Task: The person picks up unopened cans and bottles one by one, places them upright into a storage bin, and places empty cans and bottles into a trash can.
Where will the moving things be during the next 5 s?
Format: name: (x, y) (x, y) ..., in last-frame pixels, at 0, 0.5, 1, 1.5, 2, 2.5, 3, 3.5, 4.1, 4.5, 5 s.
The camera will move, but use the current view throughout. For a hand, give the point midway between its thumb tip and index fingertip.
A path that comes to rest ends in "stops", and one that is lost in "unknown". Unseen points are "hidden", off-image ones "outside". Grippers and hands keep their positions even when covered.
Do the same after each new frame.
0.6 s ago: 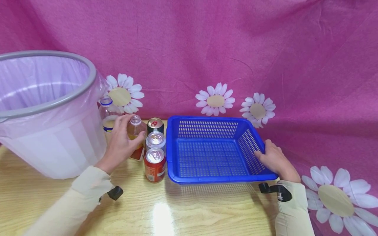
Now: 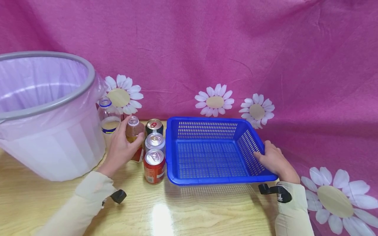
left hand: (142, 124) (143, 128) (144, 129) stops

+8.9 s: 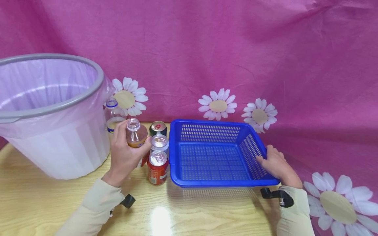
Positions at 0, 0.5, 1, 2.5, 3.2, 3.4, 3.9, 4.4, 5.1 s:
clear plastic bottle with yellow and red label: (137, 142) (137, 142) (134, 140) (127, 136) (130, 129) (129, 125) (126, 116) (122, 106) (116, 95)
left hand: (146, 129) (146, 128) (143, 127) (137, 122) (139, 114) (139, 110) (137, 102) (135, 93) (130, 81)

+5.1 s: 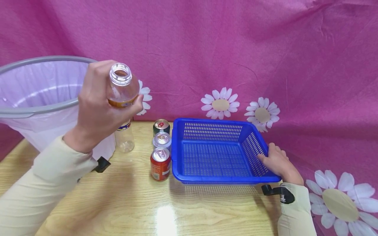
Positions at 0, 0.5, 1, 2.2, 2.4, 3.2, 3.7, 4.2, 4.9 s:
clear plastic bottle with yellow and red label: (123, 96) (116, 87) (111, 74) hidden hidden (43, 67) (54, 73) (63, 81) (67, 82)
left hand: (136, 82) (130, 72) (126, 60) unknown

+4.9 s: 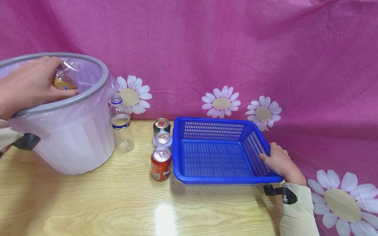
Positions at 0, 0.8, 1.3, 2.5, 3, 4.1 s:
clear plastic bottle with yellow and red label: (65, 80) (65, 81) (86, 83) stops
left hand: (82, 87) (84, 85) (85, 82) (84, 81) (83, 81) (76, 76)

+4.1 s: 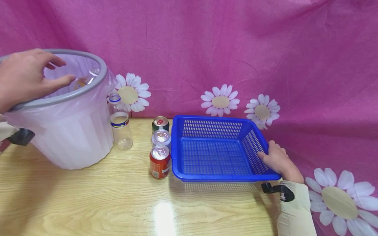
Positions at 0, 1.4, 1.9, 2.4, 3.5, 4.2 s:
left hand: (75, 74) (92, 72) (106, 80) (117, 83) (135, 95) (134, 99)

